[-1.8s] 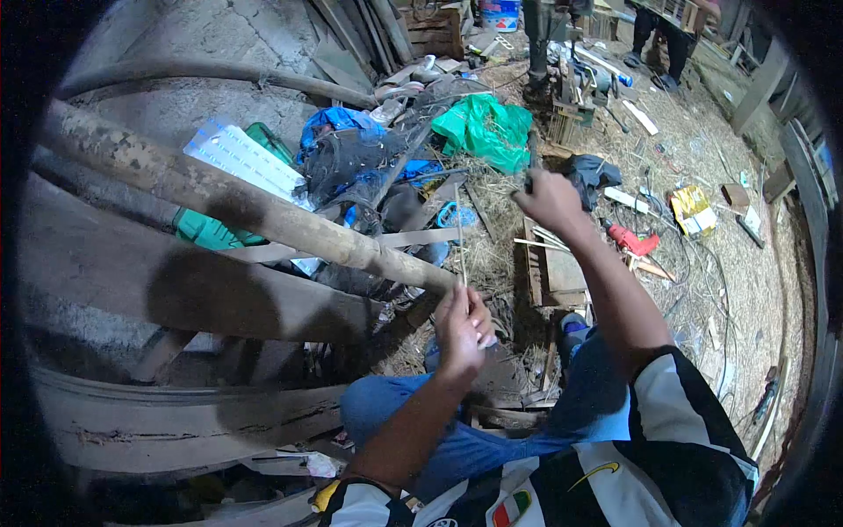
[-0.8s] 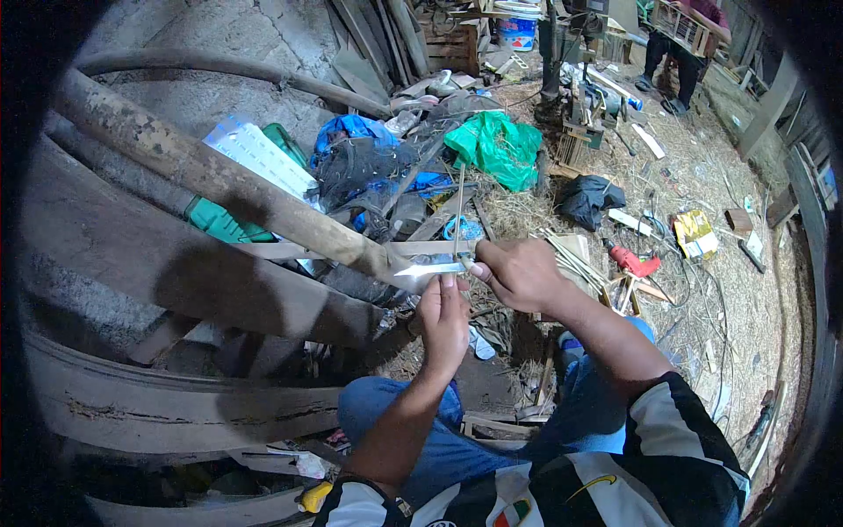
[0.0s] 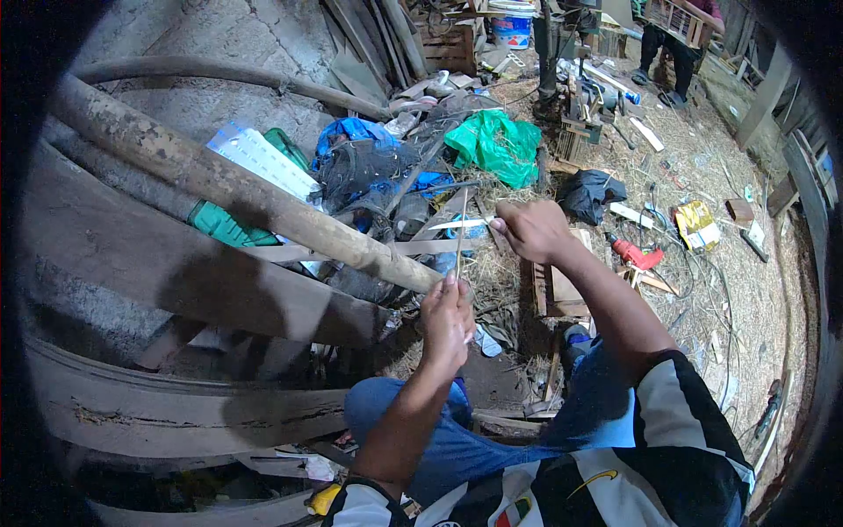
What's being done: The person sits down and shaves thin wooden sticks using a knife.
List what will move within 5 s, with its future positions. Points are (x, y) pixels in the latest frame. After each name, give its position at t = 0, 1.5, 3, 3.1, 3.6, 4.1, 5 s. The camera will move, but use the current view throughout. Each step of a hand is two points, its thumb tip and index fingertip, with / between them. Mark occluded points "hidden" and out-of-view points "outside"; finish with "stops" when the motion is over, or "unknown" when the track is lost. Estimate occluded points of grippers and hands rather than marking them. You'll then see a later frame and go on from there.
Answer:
small knife with steel blade: (483, 221) (520, 175) (500, 190) (486, 224) (489, 205) (457, 280) (474, 250)
thin wooden stick: (460, 242) (462, 275) (448, 253) (443, 247) (476, 262) (456, 243) (456, 239)
left hand: (450, 273)/(464, 289) (454, 293)/(459, 309) (442, 288)/(453, 303) (438, 283)/(453, 296) (464, 291)/(474, 311) (449, 281)/(463, 297) (448, 280)/(465, 297)
right hand: (495, 223)/(510, 218) (525, 179)/(539, 187) (509, 198)/(519, 201) (492, 237)/(504, 232) (508, 213)/(517, 210) (477, 282)/(492, 272) (491, 251)/(503, 244)

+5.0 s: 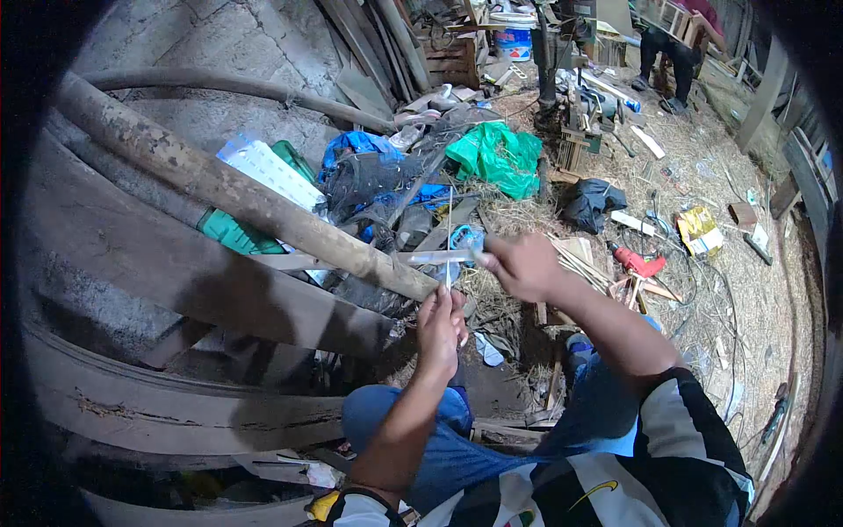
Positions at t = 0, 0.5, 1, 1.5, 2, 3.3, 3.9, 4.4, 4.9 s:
small knife with steel blade: (466, 256) (455, 282) (497, 197) (468, 255) (466, 255) (468, 257) (493, 221) (506, 203) (454, 281)
thin wooden stick: (449, 245) (450, 247) (462, 258) (455, 255) (444, 252) (426, 274) (428, 283) (487, 272) (449, 247)
left hand: (441, 284)/(458, 301) (445, 287)/(456, 303) (456, 295)/(467, 312) (448, 290)/(459, 307) (444, 288)/(458, 299) (432, 282)/(445, 283) (428, 283)/(421, 272) (469, 302)/(473, 315) (442, 282)/(458, 293)
right hand: (482, 256)/(495, 249) (470, 283)/(483, 273) (505, 207)/(518, 213) (482, 257)/(496, 251) (485, 254)/(499, 250) (472, 265)/(476, 277) (496, 248)/(498, 255) (500, 226)/(504, 235) (476, 287)/(489, 273)

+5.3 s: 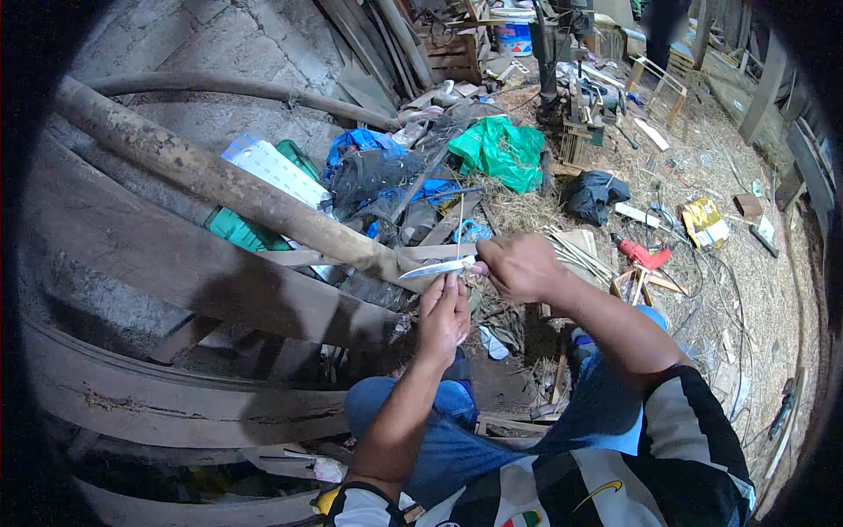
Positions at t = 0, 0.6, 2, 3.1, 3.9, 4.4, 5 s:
small knife with steel blade: (458, 263) (503, 191) (507, 188) (470, 251) (453, 289) (477, 237) (447, 296)
thin wooden stick: (460, 238) (455, 270) (444, 267) (455, 272) (451, 263) stops
left hand: (451, 275)/(464, 289) (446, 300)/(461, 313) (440, 302)/(453, 312) (446, 302)/(458, 316) (450, 295)/(461, 309) stops
right hand: (477, 267)/(493, 255) (515, 200)/(527, 205) (515, 194)/(528, 201) (492, 253)/(501, 247) (471, 290)/(485, 277) (486, 238)/(505, 233) (468, 300)/(481, 289)

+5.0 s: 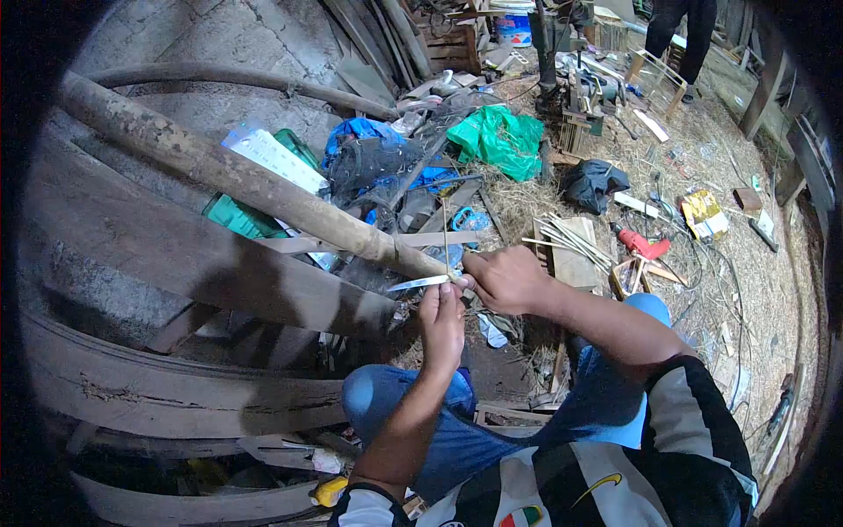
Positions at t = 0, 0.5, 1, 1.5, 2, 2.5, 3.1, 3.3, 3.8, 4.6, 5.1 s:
small knife with steel blade: (445, 278) (490, 184) (502, 191) (442, 276) (445, 274) (477, 229) (509, 189) (495, 181) (479, 195) (447, 278) (483, 215)
thin wooden stick: (447, 245) (464, 249) (488, 257) (446, 237) (448, 237) (451, 250) (459, 258) (453, 257) (463, 252) (448, 251) (457, 261)
left hand: (446, 278)/(459, 291) (459, 286)/(471, 302) (481, 294)/(492, 308) (440, 283)/(457, 294) (444, 282)/(458, 297) (442, 286)/(456, 300) (449, 289)/(464, 307) (437, 292)/(455, 307) (447, 291)/(467, 299) (431, 292)/(448, 300) (438, 291)/(453, 305)
right hand: (466, 281)/(479, 271) (498, 197)/(512, 205) (492, 200)/(496, 215) (468, 280)/(478, 268) (467, 274)/(480, 266) (488, 228)/(500, 223) (517, 192)/(528, 192) (502, 191)/(507, 198) (486, 211)/(497, 220) (472, 280)/(482, 270) (499, 223)/(505, 217)

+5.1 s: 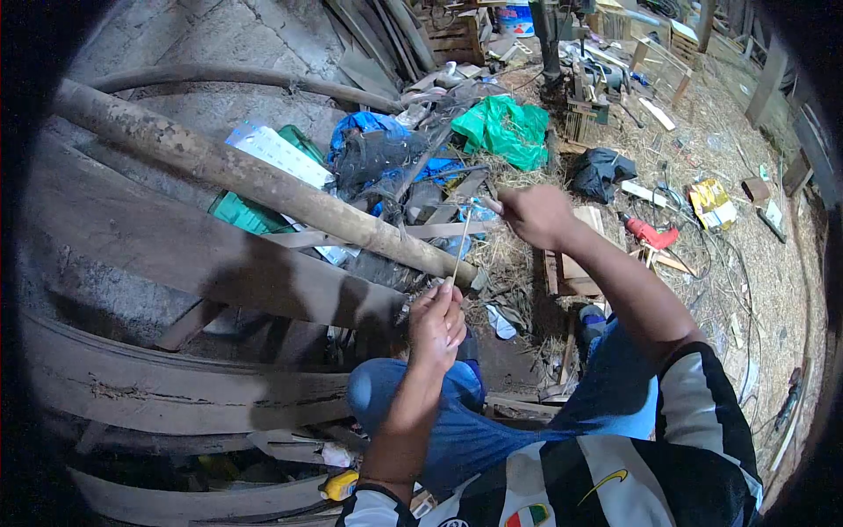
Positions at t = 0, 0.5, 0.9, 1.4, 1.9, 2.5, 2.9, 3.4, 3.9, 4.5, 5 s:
small knife with steel blade: (487, 204) (500, 184) (446, 266) (469, 229) (471, 228) (500, 177) (495, 217) (501, 225) (470, 208) (447, 261) (450, 250)
thin wooden stick: (461, 250) (448, 236) (442, 229) (453, 239) (460, 243) (460, 237) (458, 228) (446, 228) (437, 227) (435, 224) (444, 227)
left hand: (442, 282)/(457, 296) (442, 281)/(457, 293) (440, 277)/(454, 284) (447, 281)/(459, 283) (453, 284)/(465, 287) (453, 285)/(465, 288) (453, 280)/(462, 279) (446, 280)/(454, 277) (443, 279)/(449, 274) stops
right hand: (503, 212)/(510, 205) (511, 195)/(524, 191) (478, 273)/(479, 256) (490, 236)/(497, 227) (493, 222)/(500, 218) (503, 186)/(507, 193) (512, 217)/(518, 210) (517, 227)/(518, 217) (490, 215)/(501, 206) (467, 268)/(480, 251) (476, 257)/(484, 241)

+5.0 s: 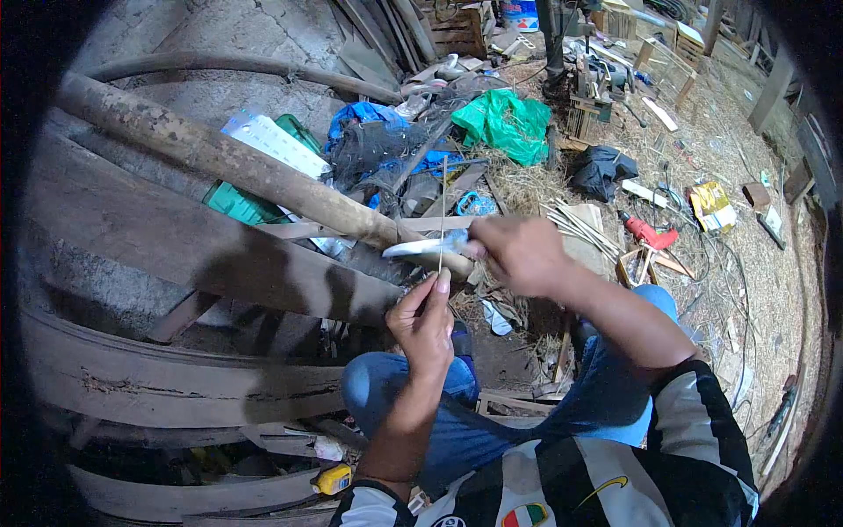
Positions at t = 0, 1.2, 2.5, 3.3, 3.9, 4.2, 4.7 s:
small knife with steel blade: (448, 245) (503, 157) (467, 227) (498, 168) (480, 171) (451, 259) (451, 258)
thin wooden stick: (443, 221) (465, 225) (459, 235) (464, 237) (474, 237) (451, 227) (458, 232)
left hand: (443, 282)/(442, 274) (454, 284)/(453, 276) (443, 281)/(458, 279) (448, 282)/(463, 281) (463, 281)/(477, 284) (438, 278)/(458, 284) (440, 279)/(459, 290)
right hand: (475, 253)/(484, 237) (513, 170)/(527, 171) (489, 234)/(494, 224) (505, 179)/(516, 185) (490, 194)/(498, 205) (472, 262)/(486, 252) (471, 263)/(483, 251)

